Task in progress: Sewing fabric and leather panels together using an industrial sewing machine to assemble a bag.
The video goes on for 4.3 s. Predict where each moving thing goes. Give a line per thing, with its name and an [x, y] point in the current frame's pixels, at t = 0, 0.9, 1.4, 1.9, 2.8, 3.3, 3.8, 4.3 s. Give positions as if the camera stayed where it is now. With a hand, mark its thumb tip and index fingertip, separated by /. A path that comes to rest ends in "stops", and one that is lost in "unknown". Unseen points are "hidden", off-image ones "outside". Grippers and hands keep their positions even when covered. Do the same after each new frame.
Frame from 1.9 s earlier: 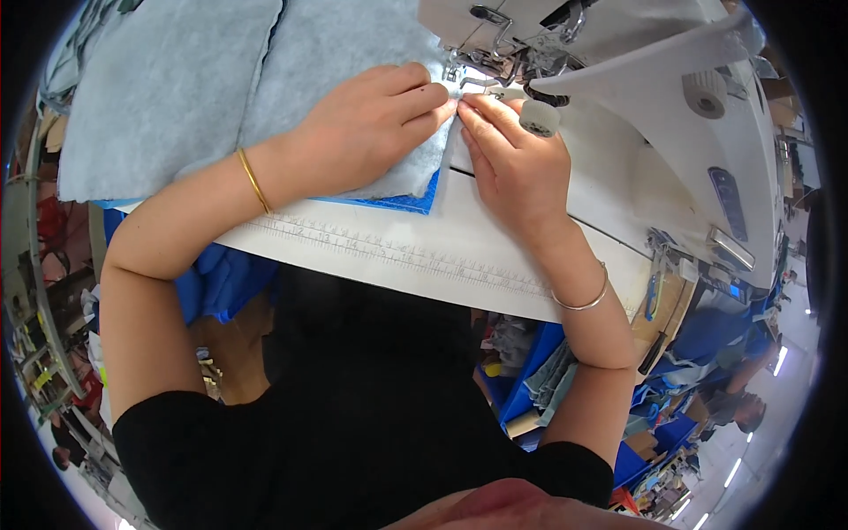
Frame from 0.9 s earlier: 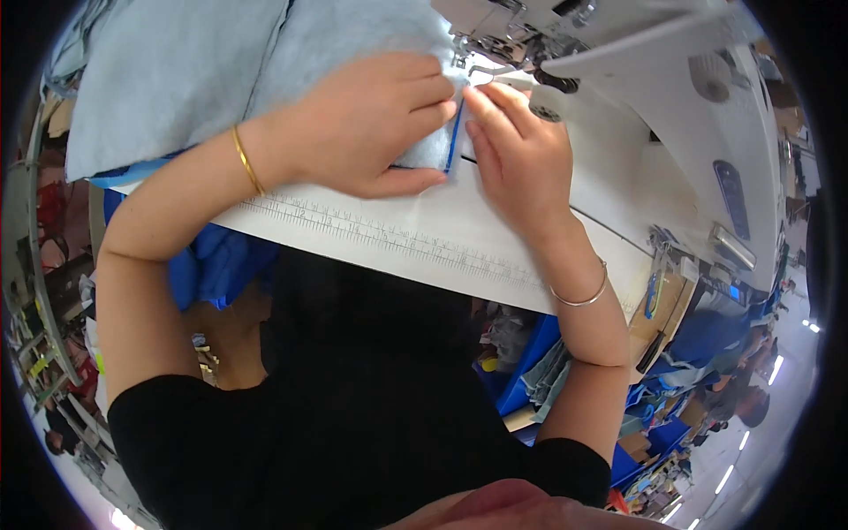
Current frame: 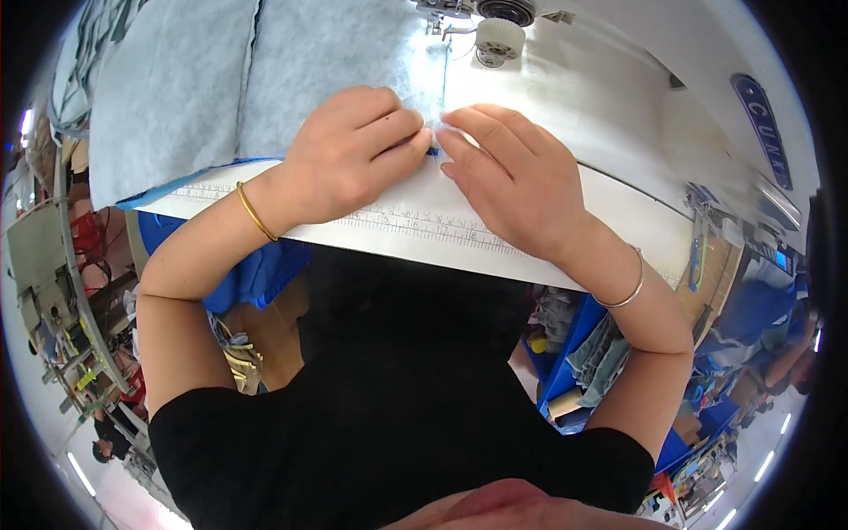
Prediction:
blue and green padded fabric bag shell: [258, 79] [266, 57] [205, 74] [251, 73] [248, 74] [245, 71] [245, 64] [244, 59]
left hand: [404, 154]/[415, 140] [405, 103]/[419, 78] [373, 86]/[401, 58] [410, 91]/[426, 63] [413, 86]/[428, 58] [414, 77]/[423, 51] [416, 71]/[425, 45] [417, 66]/[424, 42]
right hand: [458, 171]/[442, 142] [447, 162]/[442, 125] [419, 145]/[426, 141] [446, 163]/[437, 125] [450, 160]/[441, 116] [450, 153]/[434, 105] [450, 153]/[444, 105] [447, 148]/[443, 95]

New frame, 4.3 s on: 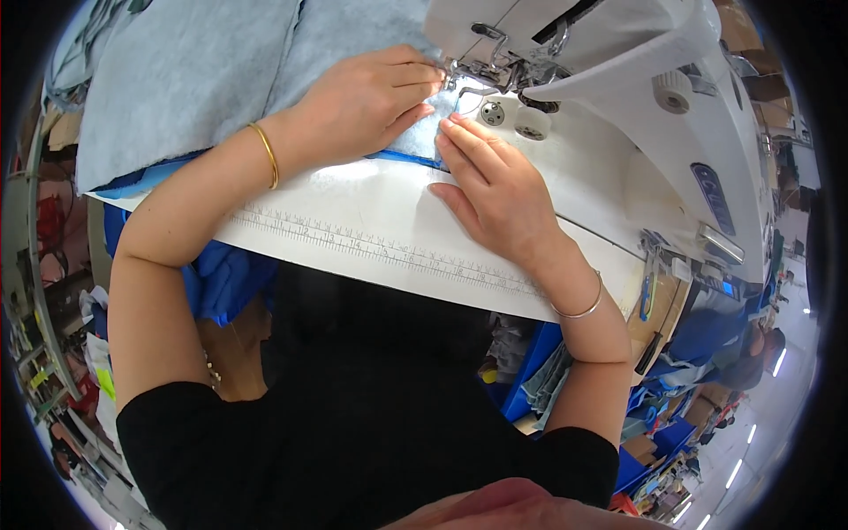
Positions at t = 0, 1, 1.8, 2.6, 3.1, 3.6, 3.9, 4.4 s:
blue and green padded fabric bag shell: [265, 66] [272, 78] [274, 76] [264, 67] [264, 62] [267, 46] [247, 42] [212, 39]
left hand: [426, 109]/[436, 88] [401, 158]/[420, 142] [405, 163]/[411, 148] [410, 108]/[429, 85] [411, 138]/[428, 119] [409, 133]/[417, 122] [417, 111]/[429, 100] [419, 57]/[428, 57]
right hand: [439, 188]/[445, 140] [459, 178]/[455, 162] [454, 181]/[448, 159] [453, 175]/[452, 146] [455, 174]/[455, 140] [451, 176]/[449, 141] [455, 160]/[456, 121] [454, 145]/[465, 101]

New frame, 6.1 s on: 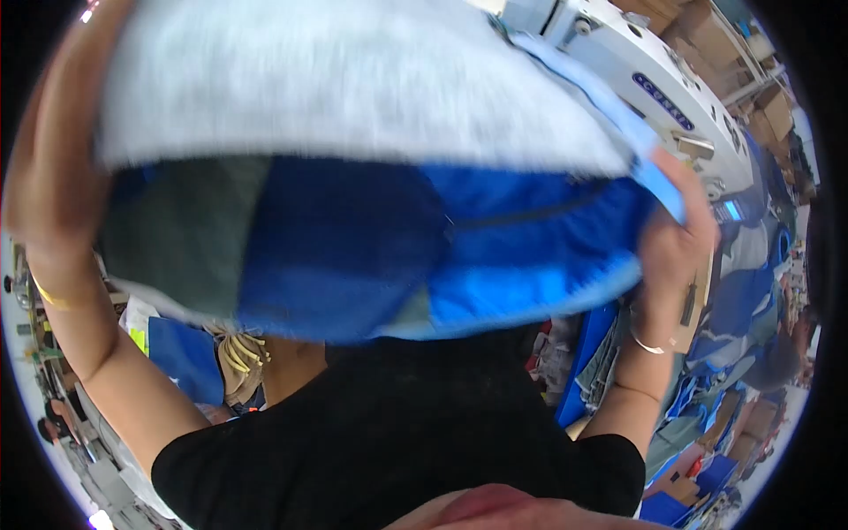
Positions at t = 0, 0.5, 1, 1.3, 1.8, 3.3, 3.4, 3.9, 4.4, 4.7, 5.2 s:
blue and green padded fabric bag shell: [384, 179] [447, 327] [447, 198] [459, 199] [458, 184] [466, 176] [465, 174] [460, 168] [456, 179] [450, 189] [456, 188]
right hand: [659, 185]/[649, 155] [610, 353]/[599, 343] [569, 147]/[568, 142] [569, 144]/[568, 137] [545, 145]/[515, 128] [556, 136]/[535, 131] [558, 134]/[536, 130] [561, 126]/[536, 121] [507, 208]/[533, 218] [510, 241]/[528, 242] [512, 213]/[498, 187]

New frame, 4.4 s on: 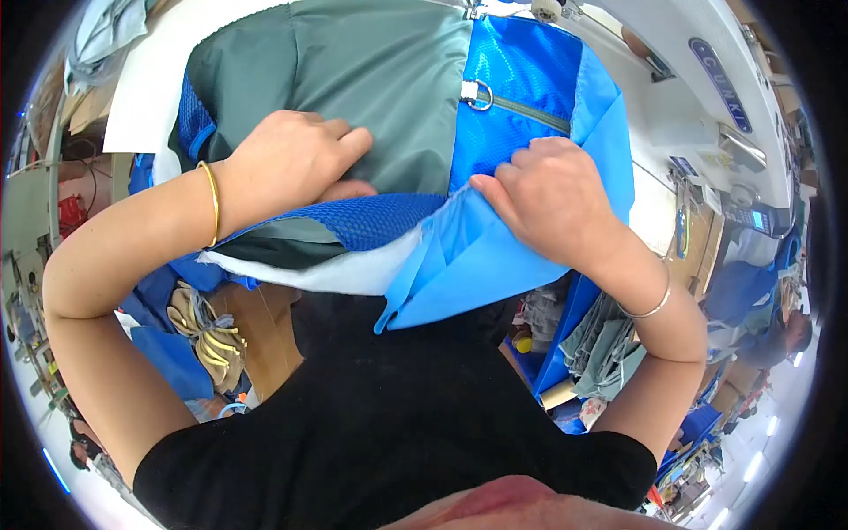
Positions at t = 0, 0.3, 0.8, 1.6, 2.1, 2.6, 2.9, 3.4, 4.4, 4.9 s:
blue and green padded fabric bag shell: [404, 159] [397, 172] [405, 172] [405, 174] [409, 155] [415, 149] [409, 144] [419, 132] [422, 129] [422, 126]
left hand: [343, 179]/[344, 152] [322, 181]/[347, 157] [257, 141]/[271, 125] [378, 175]/[385, 151] [414, 182]/[461, 89] [402, 196]/[454, 104] [404, 182]/[460, 90] [411, 150]/[468, 66] [426, 112]/[474, 36] [422, 108]/[462, 32]
right hand: [475, 197]/[512, 206] [480, 234]/[504, 233] [483, 199]/[464, 164] [480, 185]/[489, 158] [464, 155]/[482, 92] [473, 170]/[483, 108] [477, 157]/[485, 94] [484, 128]/[490, 69] [493, 91]/[493, 44] [493, 92]/[487, 43]

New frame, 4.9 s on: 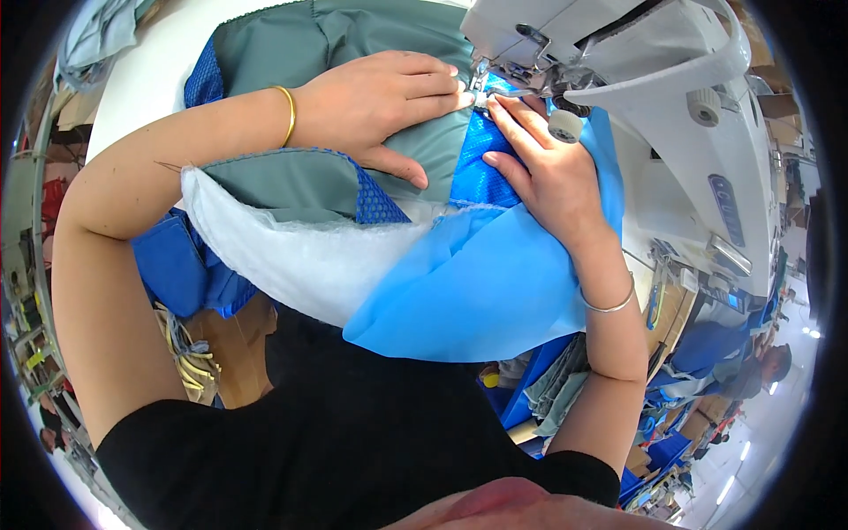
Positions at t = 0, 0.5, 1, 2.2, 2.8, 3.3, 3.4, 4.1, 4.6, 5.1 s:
blue and green padded fabric bag shell: [411, 196] [413, 187] [409, 178] [418, 194] [416, 195] [416, 194] [417, 187] [414, 193] [416, 195] [416, 178]
left hand: [413, 176]/[467, 96] [417, 170]/[469, 88] [417, 153]/[469, 89] [419, 154]/[448, 102] [429, 144]/[445, 101] [431, 140]/[448, 96] [435, 138]/[451, 94] [438, 129]/[455, 85] [411, 132]/[447, 122] [415, 112]/[449, 108]
right hand: [488, 164]/[491, 110] [493, 150]/[497, 102] [493, 140]/[505, 110] [473, 171]/[492, 109] [481, 158]/[498, 99] [480, 155]/[501, 97] [484, 152]/[503, 96] [486, 143]/[504, 97] [508, 155]/[492, 127] [513, 138]/[495, 113]

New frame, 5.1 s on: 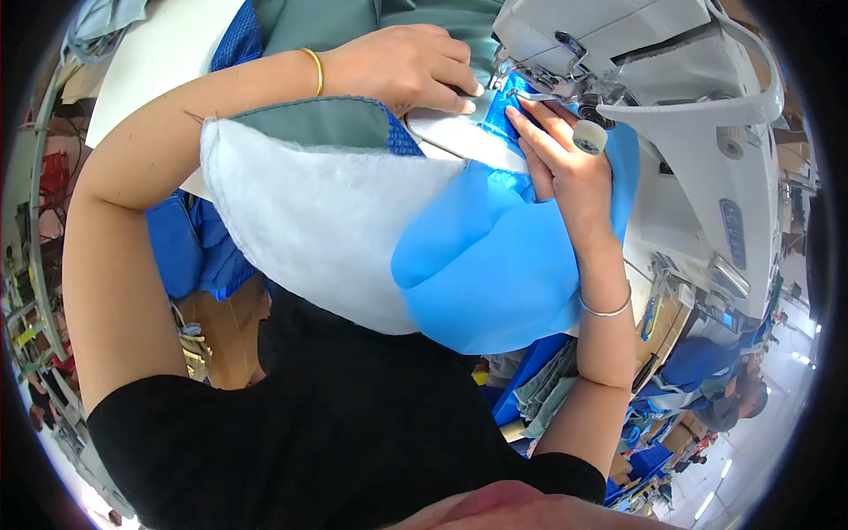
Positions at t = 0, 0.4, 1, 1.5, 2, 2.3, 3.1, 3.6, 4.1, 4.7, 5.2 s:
blue and green padded fabric bag shell: [424, 172] [428, 160] [434, 149] [441, 147] [430, 168] [419, 230] [407, 231] [405, 221] [403, 215] stops
left hand: [428, 105]/[463, 105] [438, 96]/[465, 92] [439, 81]/[469, 83] [442, 64]/[474, 70] [422, 121]/[481, 96] [400, 249]/[448, 186] [418, 210]/[462, 121] [427, 200]/[476, 98] [453, 109]/[466, 60] [446, 122]/[480, 98] [444, 136]/[469, 96]
right hand: [524, 140]/[508, 113] [532, 146]/[502, 120] [547, 140]/[518, 112] [541, 138]/[529, 120] [542, 186]/[516, 146] [502, 284]/[489, 251] [509, 178]/[513, 129] [518, 147]/[521, 100] [514, 145]/[512, 102] [514, 155]/[516, 115] [517, 156]/[517, 118]

